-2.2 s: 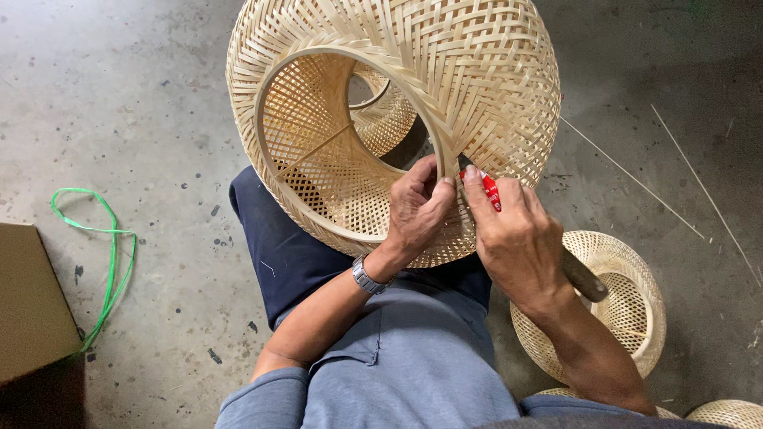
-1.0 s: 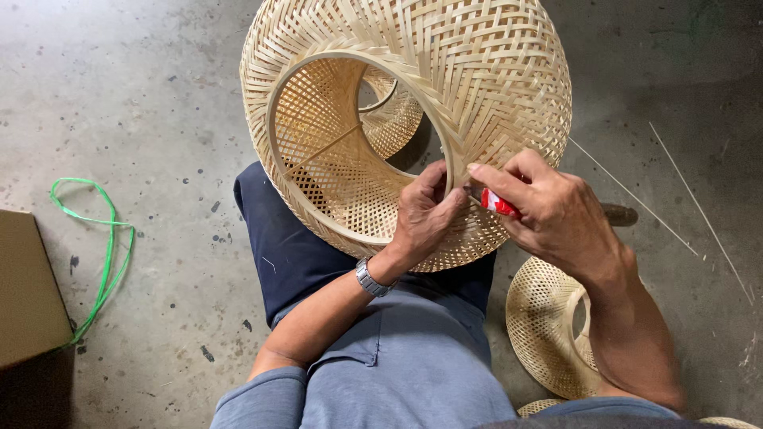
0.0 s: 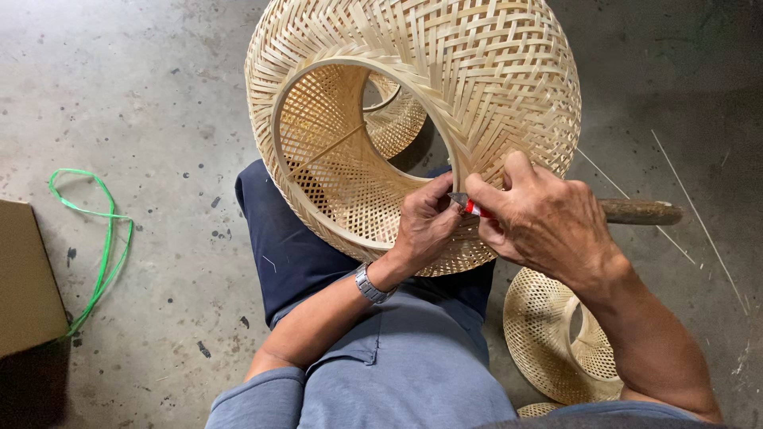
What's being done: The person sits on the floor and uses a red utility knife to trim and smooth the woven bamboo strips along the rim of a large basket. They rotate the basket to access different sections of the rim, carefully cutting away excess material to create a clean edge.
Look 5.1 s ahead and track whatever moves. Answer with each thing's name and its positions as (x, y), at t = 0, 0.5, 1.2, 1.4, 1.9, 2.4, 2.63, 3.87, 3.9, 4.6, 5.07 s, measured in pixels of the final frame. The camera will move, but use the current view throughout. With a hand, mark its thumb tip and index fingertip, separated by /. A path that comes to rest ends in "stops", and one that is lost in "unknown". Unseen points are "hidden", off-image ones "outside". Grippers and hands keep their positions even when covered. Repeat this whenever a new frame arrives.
large woven bamboo basket: (412, 118) (410, 121) (423, 120) (421, 102) (411, 47) (404, 61) (397, 66) (406, 90) stops
knife with red wrap and wooden handle: (554, 209) (602, 167) (594, 194) (584, 204) (499, 239) (491, 245) (522, 247) (500, 168) (500, 169) (543, 141) (545, 141)
left hand: (465, 201)/(473, 178) (471, 199)/(470, 169) (321, 73)/(369, 71) (384, 41)/(408, 45) (436, 70)/(444, 75) (439, 84)/(444, 93) (444, 105)/(450, 106) (393, 141)/(417, 115) (378, 128)/(406, 107) (396, 107)/(421, 107) (395, 110)/(423, 112)
right hand: (480, 217)/(478, 181) (547, 154)/(595, 109) (535, 190)/(595, 112) (533, 201)/(584, 127) (470, 214)/(498, 171) (460, 225)/(483, 184) (491, 219)/(506, 199) (451, 158)/(470, 137) (451, 158)/(469, 136) (465, 136)/(481, 65) (465, 132)/(485, 69)

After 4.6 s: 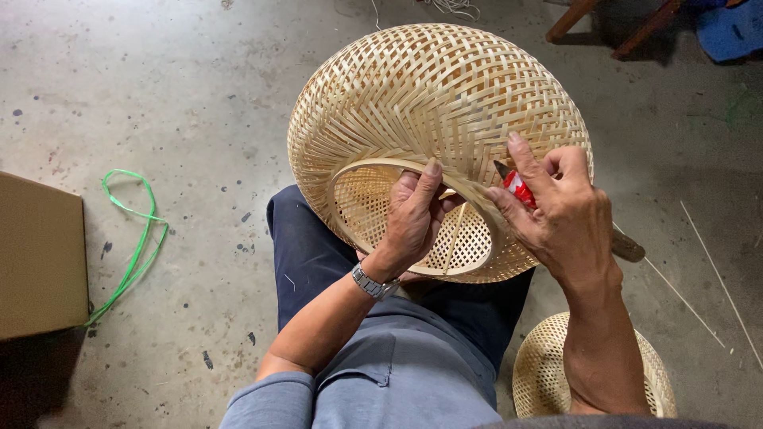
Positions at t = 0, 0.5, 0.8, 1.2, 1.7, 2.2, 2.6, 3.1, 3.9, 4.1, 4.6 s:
large woven bamboo basket: (440, 153) (439, 156) (440, 158) (442, 158) (436, 159) (440, 159) (438, 159) (446, 159) (452, 175) (446, 178) (447, 157)
knife with red wrap and wooden handle: (560, 212) (562, 212) (563, 215) (564, 216) (579, 218) (592, 181) (591, 180) (626, 204) (539, 319) (546, 324) (565, 242)
left hand: (430, 166)/(453, 168) (430, 168)/(454, 173) (429, 170)/(454, 173) (429, 170)/(452, 171) (431, 167)/(443, 176) (432, 167)/(450, 155) (433, 168)/(453, 162) (423, 130)/(435, 152) (459, 86)/(464, 95) (468, 103)/(459, 114) (493, 185)/(490, 162)
right hand: (489, 198)/(509, 141) (489, 195)/(512, 145) (487, 198)/(511, 147) (485, 200)/(510, 149) (515, 181)/(538, 138) (511, 172)/(590, 106) (509, 167)/(589, 99) (595, 176)/(623, 142) (513, 290)/(552, 257) (529, 288)/(551, 260) (576, 195)/(549, 191)

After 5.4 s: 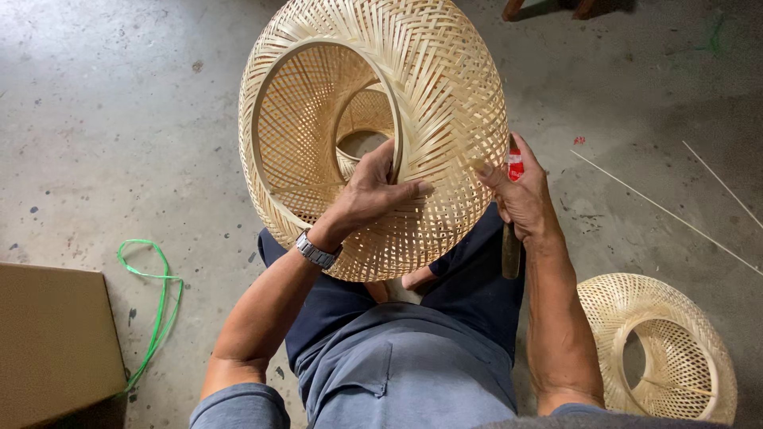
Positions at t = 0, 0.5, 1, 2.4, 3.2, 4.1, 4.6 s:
large woven bamboo basket: (374, 133) (370, 133) (368, 132) (366, 128) (416, 156) (424, 139) (434, 124)
knife with red wrap and wooden handle: (513, 203) (509, 199) (511, 205) (543, 192) (497, 202) (539, 291) (513, 285)
left hand: (428, 188)/(427, 143) (425, 187)/(422, 143) (424, 185)/(424, 148) (437, 213)/(416, 191) (409, 178)/(427, 174) (442, 116)/(449, 112) (383, 108)/(401, 106)
right hand: (478, 164)/(498, 129) (475, 162)/(483, 138) (481, 167)/(492, 135) (501, 163)/(525, 139) (455, 184)/(468, 177) (541, 247)/(528, 240) (526, 234)/(518, 250)

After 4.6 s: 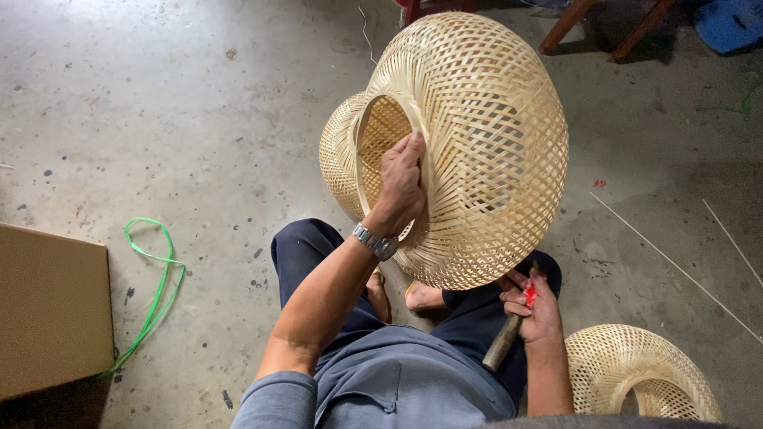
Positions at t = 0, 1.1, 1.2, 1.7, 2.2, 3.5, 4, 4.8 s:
large woven bamboo basket: (463, 151) (448, 120) (442, 120) (430, 136) (425, 142) (345, 104) (370, 105) (401, 147)
knife with red wrap and wooden handle: (516, 317) (468, 287) (473, 286) (535, 282) (529, 283) (505, 307) (481, 319) (475, 314)
left hand: (415, 130)/(432, 130) (359, 180)/(383, 170) (355, 177)/(377, 165) (341, 209)/(362, 192) (343, 215)/(362, 203) (290, 162)/(308, 160) (413, 108)/(382, 97) (447, 199)/(427, 170)
right hand: (535, 268)/(525, 283) (520, 215)/(498, 203) (533, 219)/(510, 205) (545, 239)/(553, 221) (520, 234)/(547, 216) (511, 258)/(491, 257) (489, 273)/(460, 268) (479, 272)/(454, 268)

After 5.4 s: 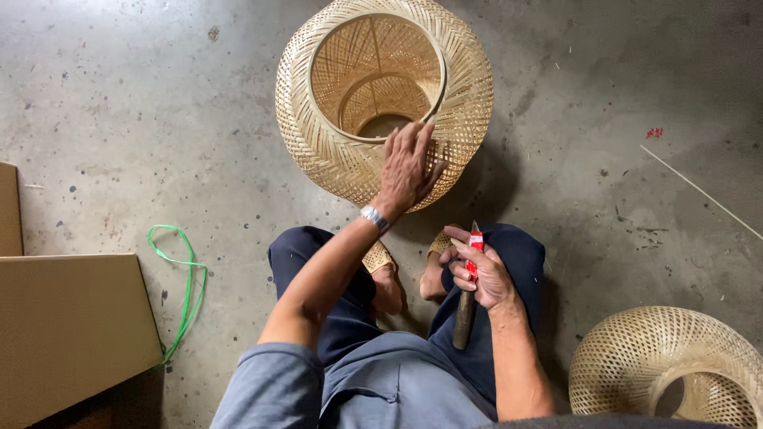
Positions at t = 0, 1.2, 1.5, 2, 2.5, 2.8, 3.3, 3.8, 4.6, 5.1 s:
large woven bamboo basket: (384, 98) (384, 41) stops
knife with red wrap and wooden handle: (470, 284) (640, 367) (603, 355) (562, 375) (577, 378) (576, 377) (556, 368) (600, 356) (649, 368) (719, 326)
large woven bamboo basket: (670, 384) (670, 384) (670, 384) (670, 384) (670, 384) (670, 384) (670, 384) (670, 384) outside outside
left hand: (445, 162)/(426, 118) (366, 272)/(357, 249) (272, 309)/(250, 279) (289, 300)/(251, 277) (331, 233)/(302, 212) (403, 244)/(395, 222) (411, 251)/(402, 237) (399, 254)/(398, 246) (397, 264)/(389, 252) (400, 262)/(392, 249)
right hand: (463, 245)/(449, 231) (594, 333)/(610, 358) (565, 328)/(573, 348) (542, 324)/(557, 331) (569, 327)/(584, 346) (570, 324)/(588, 332) (549, 322)/(573, 334) (607, 326)/(607, 332) (641, 325)/(667, 337) (714, 295)/(701, 314)

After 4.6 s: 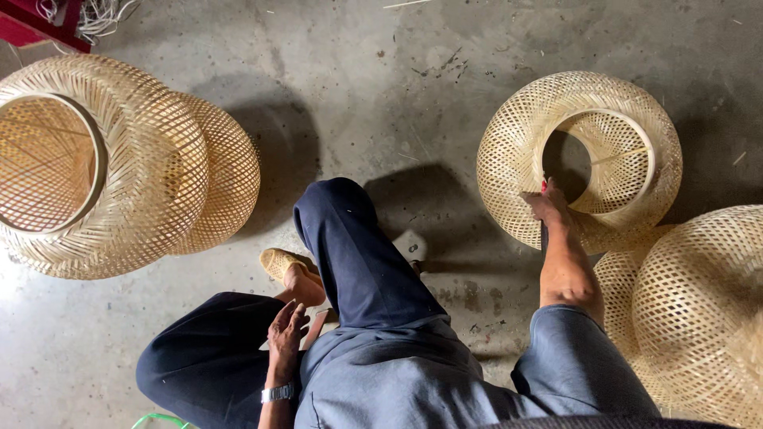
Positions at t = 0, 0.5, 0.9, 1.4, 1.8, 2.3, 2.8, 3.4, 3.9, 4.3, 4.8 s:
knife with red wrap and wooden handle: (545, 209) (552, 134) (511, 64) (317, 139) (278, 189) (348, 134) (462, 223) (373, 193) (324, 147) (320, 195) (340, 132)
large woven bamboo basket: (579, 161) (514, 143) (438, 73) (348, 126) (350, 174) (327, 194) (326, 196) (318, 201) (307, 174) (308, 136) (277, 158)
left hand: (302, 306)/(298, 298) (299, 304)/(295, 295) (281, 300)/(276, 284) (237, 329)/(168, 312) (305, 339)/(240, 265) (316, 315)/(278, 301) (322, 330)/(287, 301) (340, 361)/(304, 334) (333, 349)/(299, 318) (171, 194)/(232, 158) (107, 156)/(131, 166)
right hand: (506, 184)/(541, 171) (526, 116)/(537, 135) (456, 55)/(492, 60) (291, 215)/(314, 172) (291, 270)/(261, 229) (313, 159)/(313, 122) (429, 195)/(443, 163) (317, 189)/(337, 176) (278, 141)/(284, 146) (270, 178)/(272, 190) (304, 134)/(322, 59)

